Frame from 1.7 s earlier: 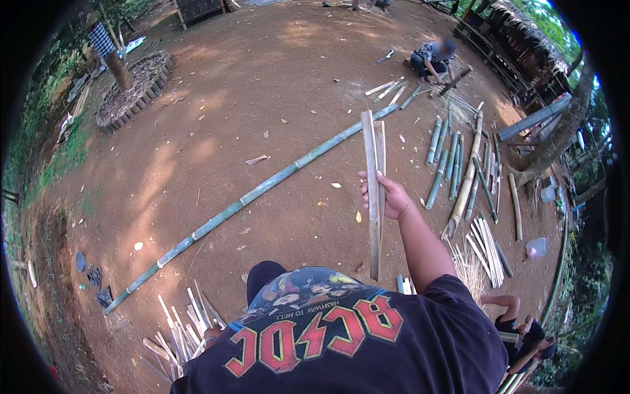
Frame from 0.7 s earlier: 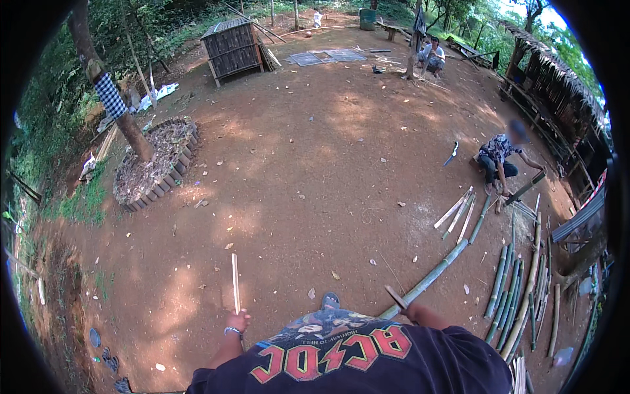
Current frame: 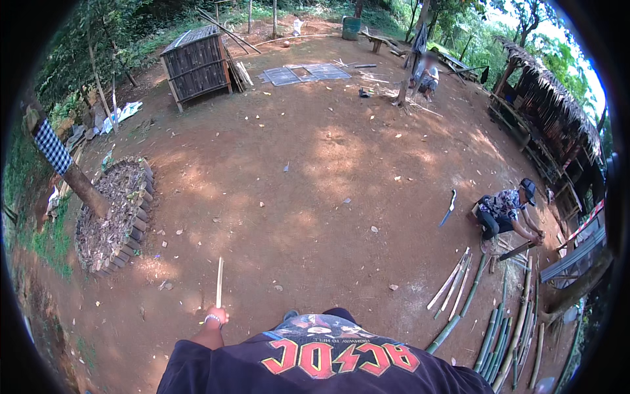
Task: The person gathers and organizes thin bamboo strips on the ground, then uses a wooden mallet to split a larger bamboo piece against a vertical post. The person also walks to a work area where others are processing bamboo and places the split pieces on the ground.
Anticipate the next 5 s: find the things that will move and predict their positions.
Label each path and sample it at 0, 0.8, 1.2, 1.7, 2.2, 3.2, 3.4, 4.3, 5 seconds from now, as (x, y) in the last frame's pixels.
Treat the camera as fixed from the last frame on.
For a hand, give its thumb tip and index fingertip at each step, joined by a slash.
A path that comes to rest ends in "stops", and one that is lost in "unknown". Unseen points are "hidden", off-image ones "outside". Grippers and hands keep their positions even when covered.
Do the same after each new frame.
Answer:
brown bamboo strip: (219, 284) (253, 199) (267, 105) (287, 99) (291, 81) (315, 64) (315, 58) (335, 50) (334, 38)
long green bamboo strip: (390, 302) (382, 147) (359, 142) (363, 99) (353, 79) (366, 62) (363, 67) (380, 51) (370, 51)
left hand: (223, 309)/(224, 312) (262, 210)/(257, 215) (272, 115)/(267, 119) (292, 103)/(287, 106) (290, 84)/(288, 86) (314, 66)/(314, 67) (313, 59)/(314, 60) (335, 50)/(334, 51) (332, 40)/(332, 41)
right hand: (378, 347)/(387, 347) (379, 155)/(384, 154) (363, 151)/(370, 153) (367, 103)/(372, 104) (354, 82)/(357, 83) (364, 62)/(367, 64) (361, 67)/(364, 69) (378, 51)/(381, 52) (369, 51)/(372, 52)

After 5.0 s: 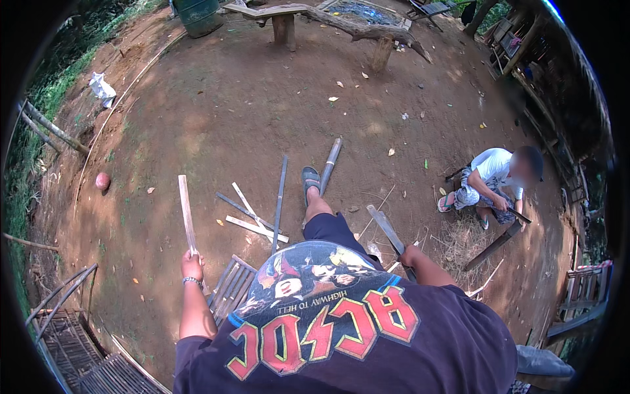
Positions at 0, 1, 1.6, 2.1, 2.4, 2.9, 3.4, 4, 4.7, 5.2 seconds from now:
brown bamboo strip: (187, 219) (201, 167) (228, 223) (187, 214) (253, 219) (259, 128) (237, 93) (222, 101) (251, 170) (258, 177)
long green bamboo strip: (390, 234) (351, 139) (261, 82) (169, 104) (159, 149) (162, 153) (166, 159) (147, 194) (226, 180) (238, 173)
short bamboo strip, green outside and pale inside: hidden hidden hidden hidden hidden hidden (190, 181) (168, 206) (244, 190) (251, 187)
left hand: (197, 255)/(199, 254) (212, 187)/(214, 189) (253, 219)/(253, 224) (215, 203)/(213, 208) (261, 195)/(264, 202) (247, 112)/(253, 114) (225, 86)/(228, 85) (205, 98)/(213, 95) (241, 162)/(243, 164) (245, 170)/(248, 171)
right hand: (397, 260)/(403, 254) (380, 157)/(383, 152) (285, 84)/(284, 80) (193, 96)/(190, 95) (172, 126)/(166, 130) (161, 178)/(157, 189) (168, 164)/(169, 175) (151, 196)/(152, 207) (230, 182)/(232, 191) (243, 179)/(245, 184)

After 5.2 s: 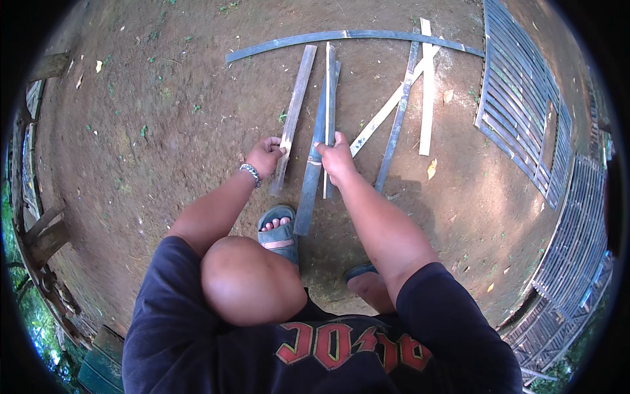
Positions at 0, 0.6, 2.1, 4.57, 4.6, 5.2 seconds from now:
brown bamboo strip: (294, 113) (297, 118) (303, 118) (303, 101) stops
long green bamboo strip: (316, 153) (311, 138) stops
short bamboo strip, green outside and pale inside: (331, 113) (327, 110) (331, 123) (351, 113) (350, 115) (327, 127)
thin pale bamboo strip: (389, 104) (389, 104) (385, 110) (427, 121) stops
left hand: (285, 151)/(285, 146) (289, 156)/(286, 154) (288, 163)/(283, 147) (309, 132)/(305, 120) (311, 129)/(307, 117) (305, 102)/(303, 79)
right hand: (315, 144)/(323, 136) (317, 139)/(331, 129) (374, 127)/(388, 112) (362, 163)/(370, 149) (362, 166)/(370, 152) (341, 183)/(354, 170)

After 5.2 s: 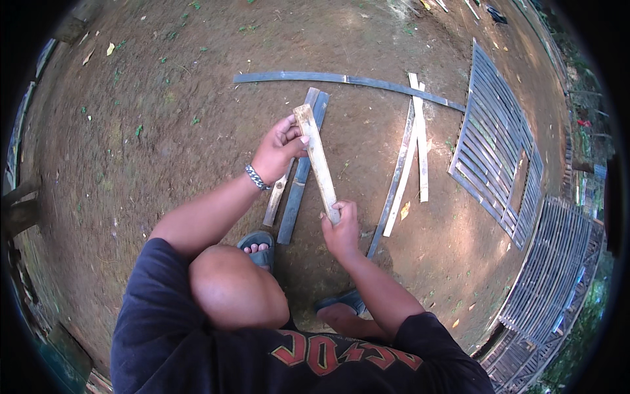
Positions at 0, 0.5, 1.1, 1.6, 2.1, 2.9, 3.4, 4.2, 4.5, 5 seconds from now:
short bamboo strip, green outside and pale inside: (318, 163) (344, 148) (353, 161) (349, 178) outside hidden hidden hidden hidden hidden
left hand: (306, 137)/(306, 115) (340, 168)/(348, 133) (343, 174)/(359, 150) (345, 188)/(362, 164) unknown
right hand: (324, 216)/(337, 206) (345, 178)/(348, 165) (356, 172)/(351, 167) (345, 182)/(341, 183) outside unknown

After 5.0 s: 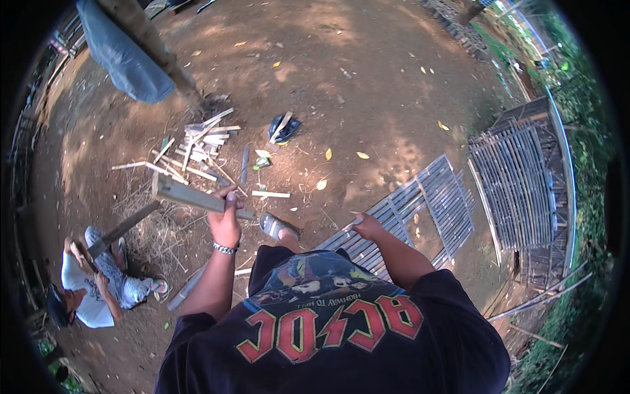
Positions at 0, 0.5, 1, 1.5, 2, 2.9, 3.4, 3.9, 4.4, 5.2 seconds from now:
short bamboo strip, green outside and pale inside: (200, 199) (184, 212) (250, 206) (276, 165) (280, 165) (277, 168) (278, 165) (276, 169) stops
wooden-handled hatchet: (281, 127) (281, 127) (281, 127) (276, 137) (280, 145) (297, 166) (300, 164) (293, 177) (294, 168) (293, 171)
left hand: (230, 196)/(232, 189) (198, 203)/(202, 202) (248, 202)/(252, 200) (271, 167)/(272, 167) (273, 170)/(274, 171) (270, 172)/(271, 173) (271, 169)/(273, 170) (267, 173)/(269, 173) stops
right hand: (349, 227)/(353, 217) (320, 193)/(322, 186) (289, 125)/(287, 124) (287, 120)/(283, 121) (296, 134)/(290, 134) (314, 164)/(311, 162) (312, 170)/(312, 170) (311, 169)/(309, 167) (308, 169)/(307, 165) (309, 169)/(303, 165)

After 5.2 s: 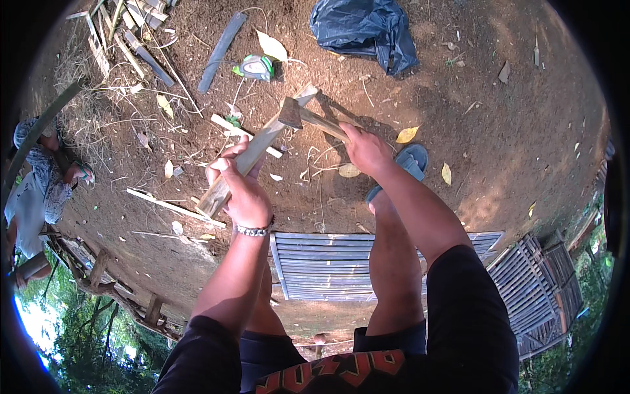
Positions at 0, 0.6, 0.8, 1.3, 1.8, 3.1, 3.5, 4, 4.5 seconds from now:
short bamboo strip, green outside and pale inside: (252, 154) (311, 222) (329, 231) (327, 272) (344, 347) outside hidden hidden hidden
wooden-handled hatchet: (315, 120) (374, 141) (403, 147) (464, 172) (518, 271) hidden hidden hidden hidden
left hand: (219, 165)/(228, 158) (307, 288)/(290, 257) (299, 282)/(293, 241) (319, 296)/(328, 289) (300, 376)/(298, 363) outside unknown
right hand: (346, 146)/(343, 128) (330, 166)/(339, 164) (354, 183)/(366, 177) (387, 237)/(404, 224) (447, 334)/(463, 304) unknown

